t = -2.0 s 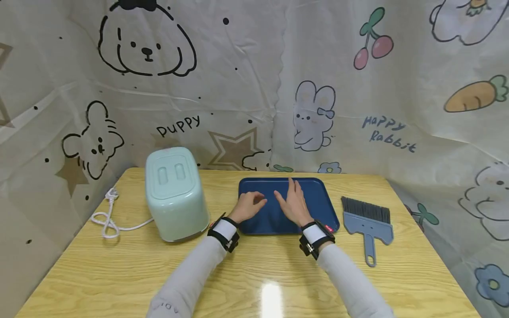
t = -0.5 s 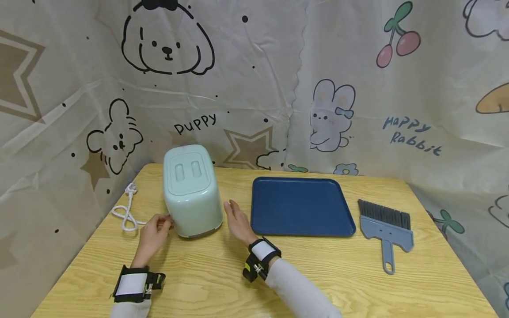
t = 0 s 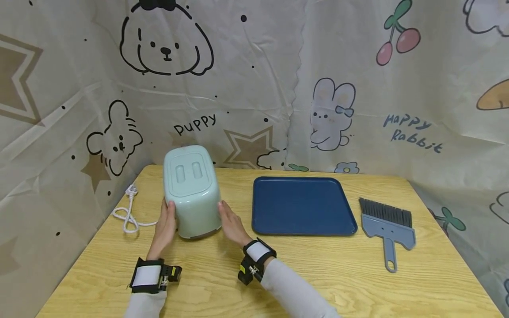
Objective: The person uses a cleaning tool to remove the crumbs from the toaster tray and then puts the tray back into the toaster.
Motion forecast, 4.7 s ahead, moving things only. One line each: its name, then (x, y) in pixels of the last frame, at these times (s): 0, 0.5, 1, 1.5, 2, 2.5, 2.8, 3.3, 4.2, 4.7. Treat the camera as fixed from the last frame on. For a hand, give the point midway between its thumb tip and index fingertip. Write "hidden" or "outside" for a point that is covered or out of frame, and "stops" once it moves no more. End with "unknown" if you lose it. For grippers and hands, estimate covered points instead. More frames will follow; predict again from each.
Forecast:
mint green toaster: (192, 192) (198, 195) (203, 202) stops
left hand: (166, 195) (173, 200) (179, 209) (186, 204) (199, 207) stops

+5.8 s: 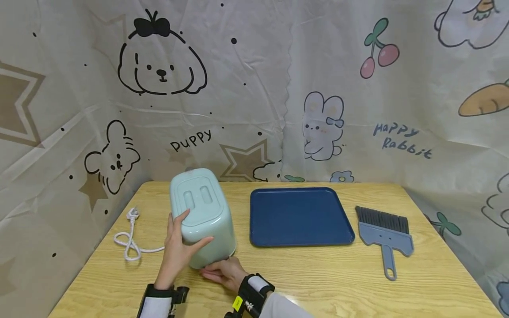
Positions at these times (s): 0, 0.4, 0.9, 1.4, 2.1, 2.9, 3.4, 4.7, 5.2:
metal crumb tray: hidden hidden hidden hidden (216, 264) (218, 268) (219, 270) (221, 275) (221, 277)
right hand: (205, 262) (204, 260) (202, 262) (203, 263) (206, 264) (212, 271) (214, 275) (218, 285) (219, 288)

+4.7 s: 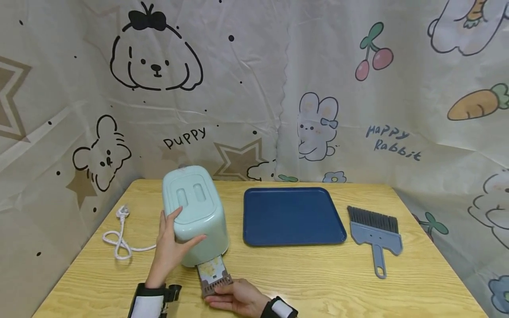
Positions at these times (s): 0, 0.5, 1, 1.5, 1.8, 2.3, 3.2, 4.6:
metal crumb tray: (214, 275) (214, 276) (216, 278) (217, 280) (217, 281) (221, 282) (228, 288) (282, 239)
right hand: (211, 285) (212, 288) (214, 291) (215, 296) (217, 298) (224, 300) (240, 314) (282, 265)

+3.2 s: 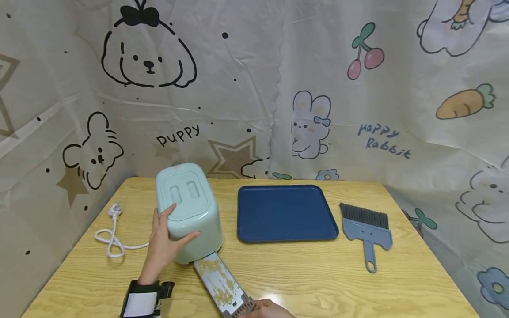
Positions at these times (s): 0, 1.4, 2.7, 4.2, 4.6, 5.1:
metal crumb tray: (222, 284) (276, 236) (277, 205) (268, 212) stops
left hand: (184, 216) (193, 260) (271, 229) (247, 222) stops
right hand: (234, 310) (275, 261) (267, 225) (275, 237) (322, 245) (364, 248)

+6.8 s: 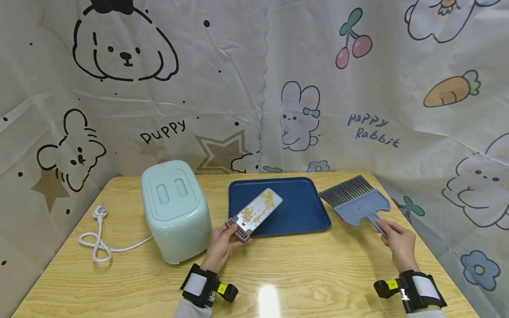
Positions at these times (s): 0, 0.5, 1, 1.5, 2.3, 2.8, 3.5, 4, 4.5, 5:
blue hand brush: (358, 205) (335, 197) (328, 199) (302, 196) (277, 198) (285, 196) (295, 193) (298, 191) (302, 189) (305, 189)
left hand: (233, 219) (231, 219) (232, 219) (234, 213) (236, 209) (234, 209) stops
right hand: (367, 217) (356, 203) (357, 191) (327, 177) (292, 170) (302, 171) (310, 171) (315, 171) (321, 171) (323, 172)

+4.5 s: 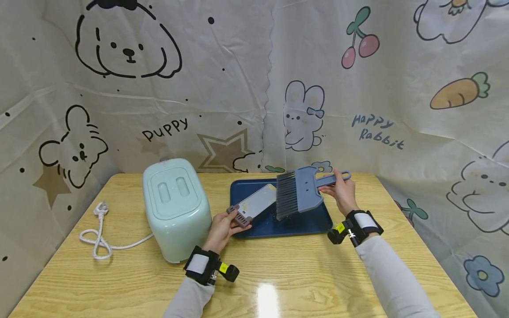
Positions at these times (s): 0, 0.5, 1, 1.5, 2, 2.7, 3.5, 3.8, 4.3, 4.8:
metal crumb tray: (256, 204) (256, 203) (256, 202) (256, 202) (250, 211) (248, 213) (256, 205) stops
blue hand brush: (305, 190) (307, 190) (311, 192) (313, 187) (284, 194) (280, 200) (294, 193) (299, 192) (303, 191) (304, 191)
right hand: (324, 172) (326, 173) (329, 174) (332, 171) (298, 163) (292, 168) (308, 168) (312, 167) (317, 168) (320, 170)

